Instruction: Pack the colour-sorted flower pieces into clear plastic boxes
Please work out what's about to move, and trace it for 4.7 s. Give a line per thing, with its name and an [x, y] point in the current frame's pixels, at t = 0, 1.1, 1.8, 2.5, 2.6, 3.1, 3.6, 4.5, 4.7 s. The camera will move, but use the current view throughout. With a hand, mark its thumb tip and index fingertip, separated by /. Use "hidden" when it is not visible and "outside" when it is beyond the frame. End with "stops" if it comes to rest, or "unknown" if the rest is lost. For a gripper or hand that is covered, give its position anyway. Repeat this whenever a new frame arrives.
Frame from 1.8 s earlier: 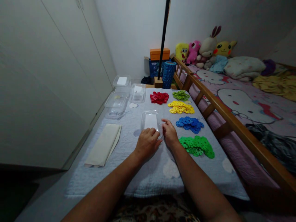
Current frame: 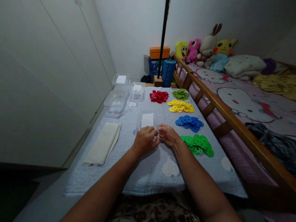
clear plastic box: [148, 126] [150, 132] [150, 134] [151, 131] stops
left hand: [157, 136]/[156, 137] [155, 125]/[161, 126] [160, 126]/[161, 128] [142, 122]/[143, 117] [142, 123]/[143, 117] [143, 124]/[143, 114] [143, 123]/[144, 113] stops
right hand: [158, 130]/[160, 130] [159, 130]/[160, 129] [158, 129]/[161, 129] [157, 117]/[160, 115] [157, 116]/[158, 114] [157, 116]/[157, 112] [159, 113]/[157, 110] stops

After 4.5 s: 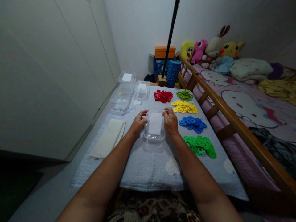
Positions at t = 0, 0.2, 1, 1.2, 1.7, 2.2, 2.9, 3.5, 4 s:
clear plastic box: [154, 128] [155, 129] [156, 129] [156, 130] [157, 127] [155, 126] [161, 126] stops
clear lid with white label: [155, 124] [155, 124] [158, 121] [158, 121] [138, 115] [131, 112] [143, 119] stops
left hand: [147, 121]/[148, 112] [148, 120]/[149, 112] [149, 118]/[149, 112] [144, 113]/[146, 111] [132, 118]/[130, 114] [132, 119]/[132, 111] [148, 127]/[149, 126] [140, 134]/[143, 133] [145, 130]/[147, 127]
right hand: [165, 112]/[163, 110] [166, 113]/[164, 109] [172, 111]/[173, 110] [172, 111]/[173, 110] [167, 115]/[168, 112] [166, 128]/[166, 122] [171, 127]/[171, 122] [188, 134]/[187, 129] [189, 141]/[187, 136]

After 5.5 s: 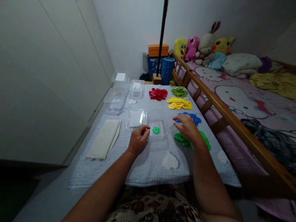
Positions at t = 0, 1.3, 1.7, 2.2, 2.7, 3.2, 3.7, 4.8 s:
clear plastic box: [157, 127] [155, 128] [152, 127] [152, 129] [153, 129] [151, 129] [148, 125] [141, 128]
pile of green flower pieces: [191, 140] [191, 140] [191, 140] [190, 140] [186, 139] [173, 138] [162, 132] [159, 133]
green flower piece: hidden [160, 129] [152, 132] [145, 134] stops
left hand: [149, 131]/[150, 130] [149, 132]/[145, 120] [148, 131]/[143, 119] [145, 130]/[142, 120] [145, 130]/[142, 120] [144, 131]/[141, 120] [137, 130]/[136, 120] [131, 129]/[131, 121]
right hand: [174, 123]/[172, 120] [161, 127]/[160, 128] [154, 127]/[151, 129] [192, 131]/[196, 127] [185, 138]/[190, 131] [172, 139]/[176, 131] [160, 133]/[161, 124] [163, 128]/[160, 125]

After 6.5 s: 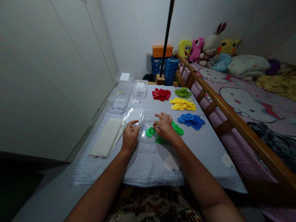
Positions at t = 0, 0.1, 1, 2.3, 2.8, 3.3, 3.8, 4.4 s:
green flower piece: hidden hidden hidden hidden hidden [164, 121] [155, 128] [154, 126]
right hand: [154, 127]/[153, 128] [158, 124]/[155, 123] [167, 125]/[166, 125] [172, 122]/[170, 120] [170, 126]/[168, 123] [166, 120]/[166, 118] [155, 125]/[152, 126] [162, 125]/[162, 124]

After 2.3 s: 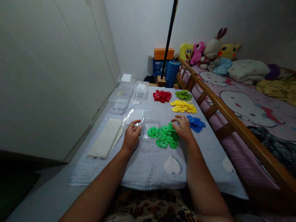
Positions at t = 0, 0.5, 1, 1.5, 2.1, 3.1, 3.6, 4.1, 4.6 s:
green flower piece: hidden hidden [164, 123] [155, 129] [154, 128] hidden hidden hidden hidden
right hand: [173, 124]/[170, 122] [170, 128]/[169, 125] [166, 121]/[167, 120] [156, 126]/[153, 127] [162, 127]/[162, 126] [153, 129]/[151, 130] [167, 123]/[164, 121] [169, 130]/[167, 128] [168, 124]/[167, 125]

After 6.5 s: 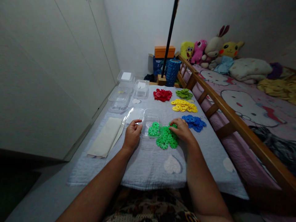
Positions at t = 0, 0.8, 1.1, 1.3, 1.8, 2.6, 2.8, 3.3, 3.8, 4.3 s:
green flower piece: [170, 128] [155, 125] [156, 125] [156, 125] [156, 125] [156, 125] [156, 125] hidden hidden hidden
green flower piece: hidden hidden hidden hidden hidden [168, 121] [163, 120] [151, 128] [147, 130] [147, 130]
right hand: [170, 128]/[169, 127] [157, 127]/[155, 127] [161, 124]/[158, 124] [169, 124]/[166, 122] [164, 131]/[164, 128] [171, 119]/[170, 121] [167, 119]/[166, 121] [156, 128]/[154, 128] [168, 124]/[166, 122] [164, 130]/[163, 128]

